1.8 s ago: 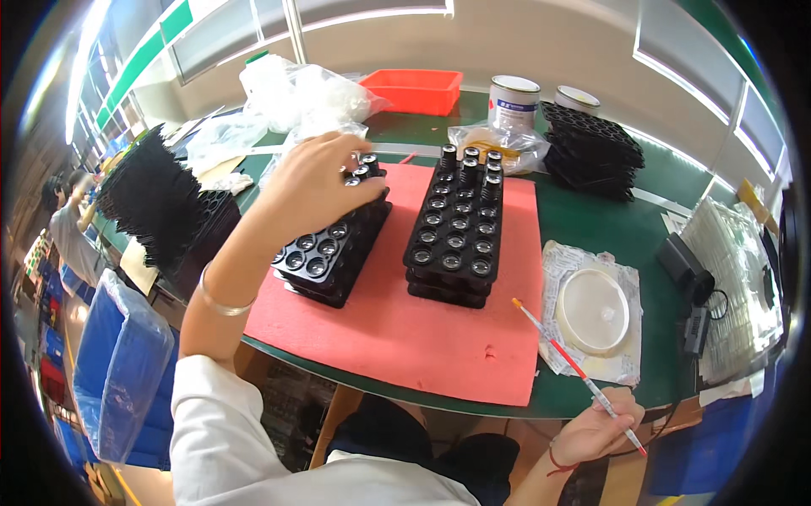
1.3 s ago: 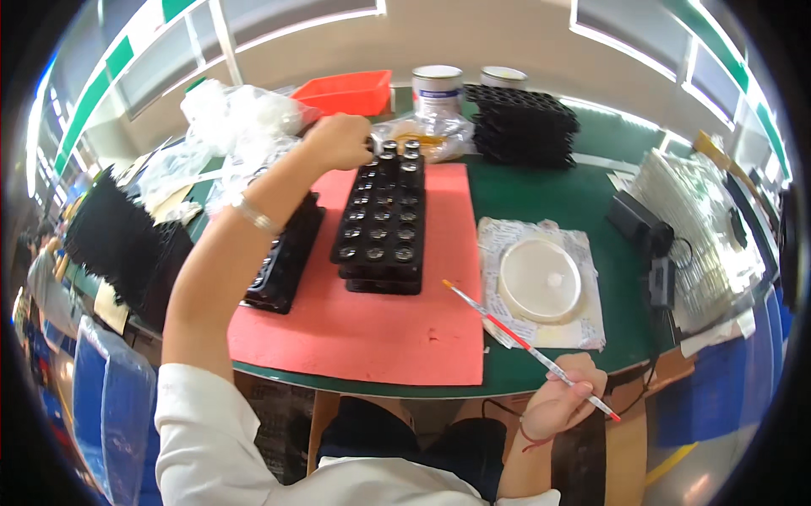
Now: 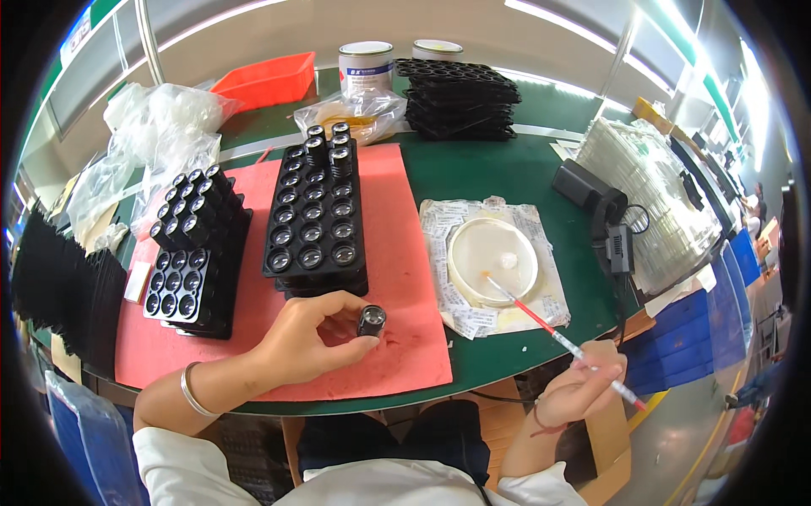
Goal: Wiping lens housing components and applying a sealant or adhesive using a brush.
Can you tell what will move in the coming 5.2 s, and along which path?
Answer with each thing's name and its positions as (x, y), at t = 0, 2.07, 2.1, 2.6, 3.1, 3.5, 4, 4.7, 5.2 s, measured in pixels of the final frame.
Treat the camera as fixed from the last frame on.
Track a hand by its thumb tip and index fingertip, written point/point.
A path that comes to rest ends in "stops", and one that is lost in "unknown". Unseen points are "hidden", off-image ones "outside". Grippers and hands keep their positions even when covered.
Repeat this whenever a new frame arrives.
thin red and white brush: (563, 339) (509, 321) (509, 322) (506, 326) (505, 330) (565, 334) (567, 348) (514, 342) (517, 340)
black cylindrical lens housing: (371, 320) (197, 246) (198, 245) (189, 250) stops
black cylindrical lens housing: (316, 152) (316, 152) (316, 152) (316, 152) (314, 152) (373, 262) (384, 318) (394, 309) (395, 310)
left hand: (370, 342)/(368, 315) (201, 261)/(185, 247) (201, 262)/(186, 250) (189, 241)/(171, 230) (313, 161)/(292, 146) (368, 278)/(376, 243) (385, 340)/(385, 313) (394, 331)/(389, 320) (389, 328)/(397, 314)
right hand: (619, 365)/(589, 364) (585, 349)/(560, 356) (585, 350)/(560, 356) (579, 352)/(557, 355) (576, 359)/(548, 353) (607, 370)/(588, 363) (600, 370)/(583, 368) (600, 362)/(575, 365) (595, 360)/(568, 365)

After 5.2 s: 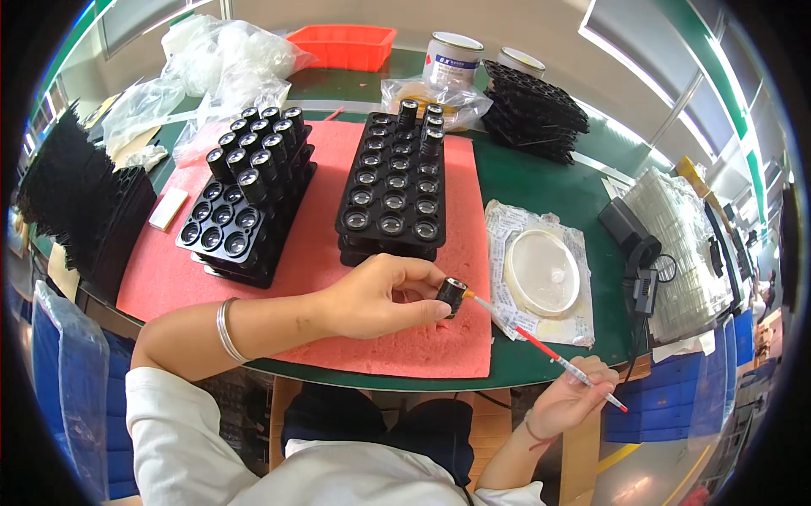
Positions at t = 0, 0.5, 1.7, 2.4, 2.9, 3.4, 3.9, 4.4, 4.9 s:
thin red and white brush: (547, 350) (564, 341) (554, 342) (553, 341) (584, 340) (597, 362) (579, 353) (550, 359) (564, 329)
black cylindrical lens housing: (450, 296) (388, 269) hidden hidden (225, 183) stops
black cylindrical lens housing: (407, 113) (407, 113) (407, 113) (447, 127) (425, 317) (428, 322) (439, 294) (441, 299) (436, 317)
left hand: (445, 313)/(451, 301) (352, 277)/(364, 242) (388, 115)/(384, 77) (443, 150)/(435, 122) (414, 334)/(419, 309) (422, 339)/(425, 310) (441, 317)/(439, 299) (441, 323)/(441, 308) (426, 340)/(435, 305)
right hand: (613, 382)/(587, 383) (616, 374)/(592, 377) (609, 374)/(585, 376) (608, 373)/(584, 371) (628, 384)/(607, 379) (625, 395)/(608, 390) (647, 394)/(619, 392) (625, 397)/(598, 394) (616, 370)/(591, 367)

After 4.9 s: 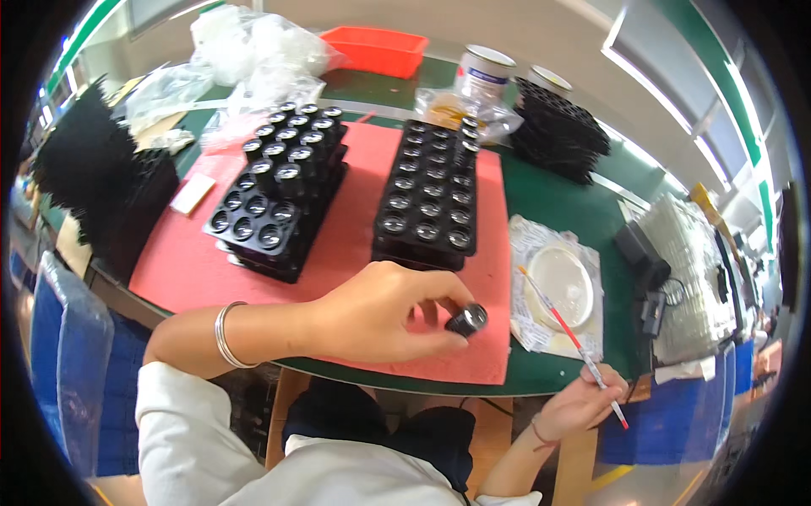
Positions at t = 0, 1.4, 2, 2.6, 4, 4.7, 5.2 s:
thin red and white brush: (577, 344) (571, 351) (580, 352) (600, 382) (570, 360) (567, 344) (567, 348)
black cylindrical lens housing: (466, 320) hidden (248, 169) stops
black cylindrical lens housing: (465, 153) (465, 152) (465, 325) (462, 325) (479, 304) (269, 202) (280, 199)
left hand: (454, 342)/(465, 310) (469, 162)/(430, 135) (452, 329)/(479, 307) (444, 334)/(465, 312) (473, 315)/(481, 302) (272, 222)/(257, 196) (279, 219)/(261, 203)
right hand: (622, 386)/(599, 382) (603, 385)/(586, 380) (610, 390)/(594, 377) (620, 412)/(607, 403) (622, 395)/(600, 395) (619, 384)/(596, 384) (612, 386)/(589, 385)

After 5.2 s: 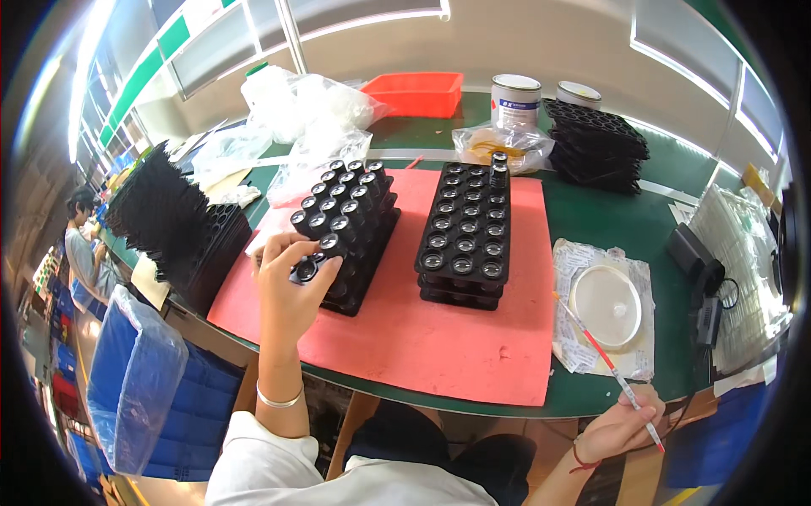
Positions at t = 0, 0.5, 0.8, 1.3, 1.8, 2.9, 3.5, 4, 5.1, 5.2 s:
thin red and white brush: (612, 368) (612, 377) (609, 380) (626, 382) (641, 400) (596, 391) (609, 384) (599, 386) stops
black cylindrical lens housing: (499, 176) (499, 176) (491, 170) (523, 354) (490, 342) (502, 333) stops
left hand: (332, 265)/(315, 252) (463, 214)/(451, 170) (497, 182)/(473, 165) (502, 351)/(528, 330) (487, 361)/(494, 340) (499, 349)/(501, 339) (501, 349)/(504, 337) (501, 345)/(505, 336) stops
right hand: (656, 405)/(635, 405) (643, 410)/(628, 402) (633, 407)/(621, 399) (652, 421)/(640, 408) (660, 435)/(649, 425) (662, 423)/(638, 423) (673, 413)/(647, 413) (661, 420)/(640, 419) (645, 424)/(641, 420) (645, 424)/(640, 420)

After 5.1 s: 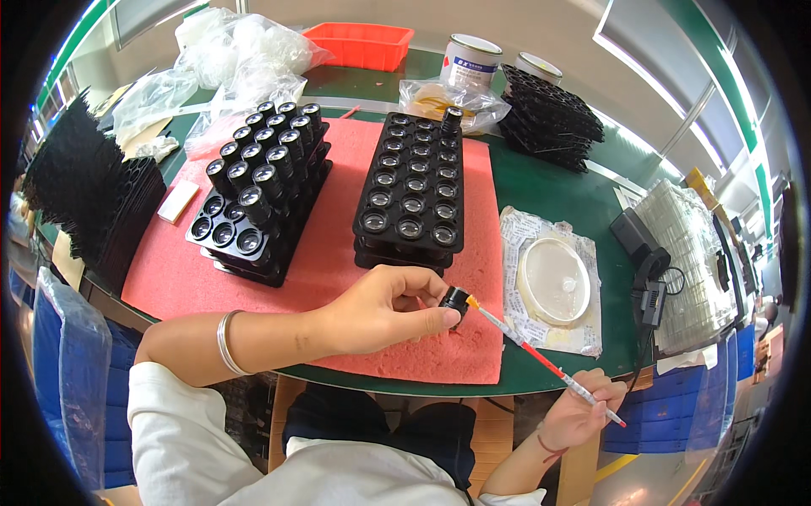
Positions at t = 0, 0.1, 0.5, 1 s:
thin red and white brush: (549, 364) (550, 365) (569, 335) (577, 330)
black cylindrical lens housing: (454, 304) (454, 303) (459, 311) (195, 199)
left hand: (456, 318)/(454, 315) (454, 316)/(456, 315) (450, 329)/(456, 311) (215, 219)/(191, 197)
right hand: (605, 401)/(597, 396) (605, 401)/(597, 396) (615, 383)/(603, 374) (617, 374)/(600, 372)

